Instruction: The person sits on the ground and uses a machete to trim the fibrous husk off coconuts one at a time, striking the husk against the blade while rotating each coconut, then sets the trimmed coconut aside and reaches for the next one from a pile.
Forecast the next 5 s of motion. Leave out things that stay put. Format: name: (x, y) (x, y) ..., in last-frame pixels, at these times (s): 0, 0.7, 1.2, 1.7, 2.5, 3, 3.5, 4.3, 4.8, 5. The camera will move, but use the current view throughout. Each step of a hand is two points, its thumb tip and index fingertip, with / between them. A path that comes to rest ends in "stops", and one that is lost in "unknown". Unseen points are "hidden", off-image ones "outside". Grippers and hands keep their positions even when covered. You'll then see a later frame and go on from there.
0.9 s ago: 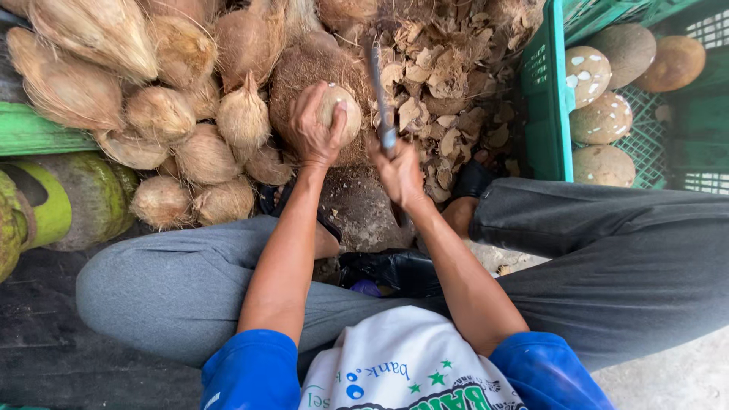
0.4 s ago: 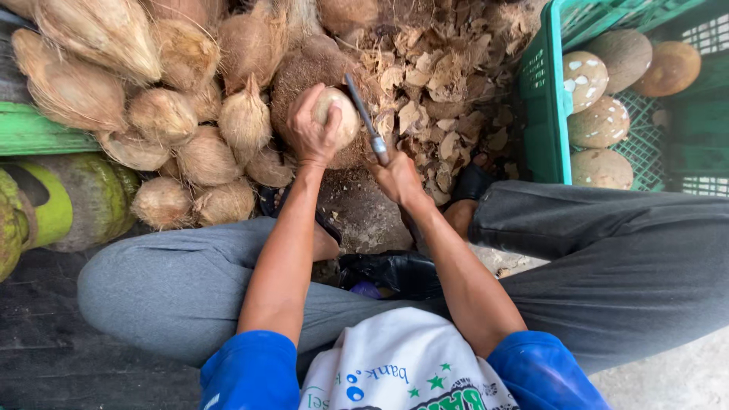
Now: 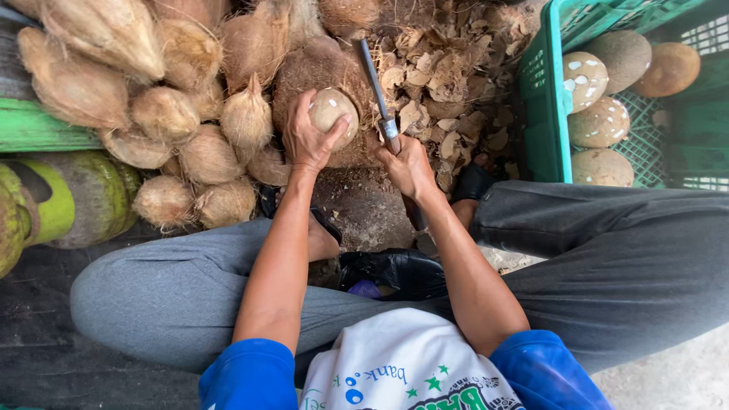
machete: (386, 120) (375, 147) (367, 141) (392, 111) (409, 101) (368, 135) (366, 129) (453, 91) (390, 122) (392, 123)
smooth pale coconut with white spots: (333, 116) (396, 90) (630, 131) (649, 156) stops
brown coconut with fibrous husk: hidden hidden hidden hidden hidden hidden outside (313, 75) (327, 93) (323, 90)
left hand: (348, 120)/(318, 90) (420, 117)/(392, 51) (657, 149)/(645, 77) (368, 92)/(360, 80) (189, 33)/(155, 18) unknown
right hand: (375, 149)/(389, 161) (368, 159)/(373, 162) (359, 160)/(370, 169) (370, 135)/(377, 146) (392, 126)/(400, 134) (361, 158)/(372, 164) (357, 153)/(369, 160) (430, 114)/(437, 127) (382, 148)/(391, 152) (383, 147)/(394, 151)

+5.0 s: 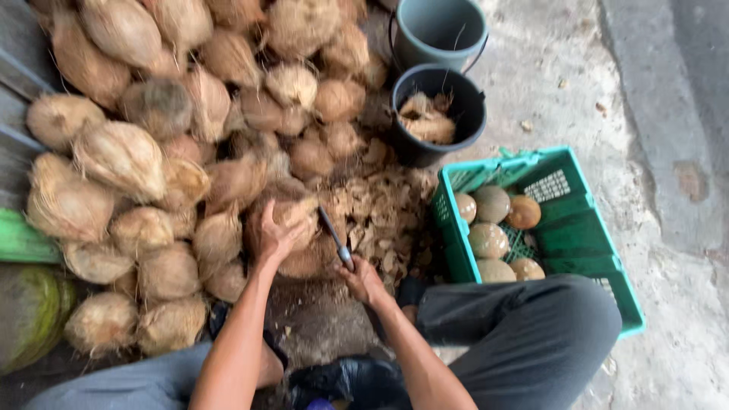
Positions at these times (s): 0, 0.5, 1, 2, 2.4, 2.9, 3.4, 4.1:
machete: (342, 248) (335, 246) (356, 221) (335, 250) (335, 257) (333, 256) (338, 255) (365, 222)
brown coconut with fibrous husk: (288, 223) (277, 222) (282, 217) (293, 235) (291, 238) (294, 236) (288, 227) (289, 227)
left hand: (309, 224)/(272, 202) (273, 205)/(252, 196) (292, 215)/(260, 196) (293, 209)/(269, 217) (299, 223)/(273, 214) (306, 220)/(268, 204) (291, 215)/(272, 205) (290, 210)/(279, 204)
right hand: (335, 267)/(343, 270) (328, 261)/(336, 263) (347, 241)/(353, 245) (327, 267)/(334, 277) (331, 268)/(335, 277) (328, 279)/(333, 286) (332, 275)/(337, 284) (341, 243)/(344, 254)

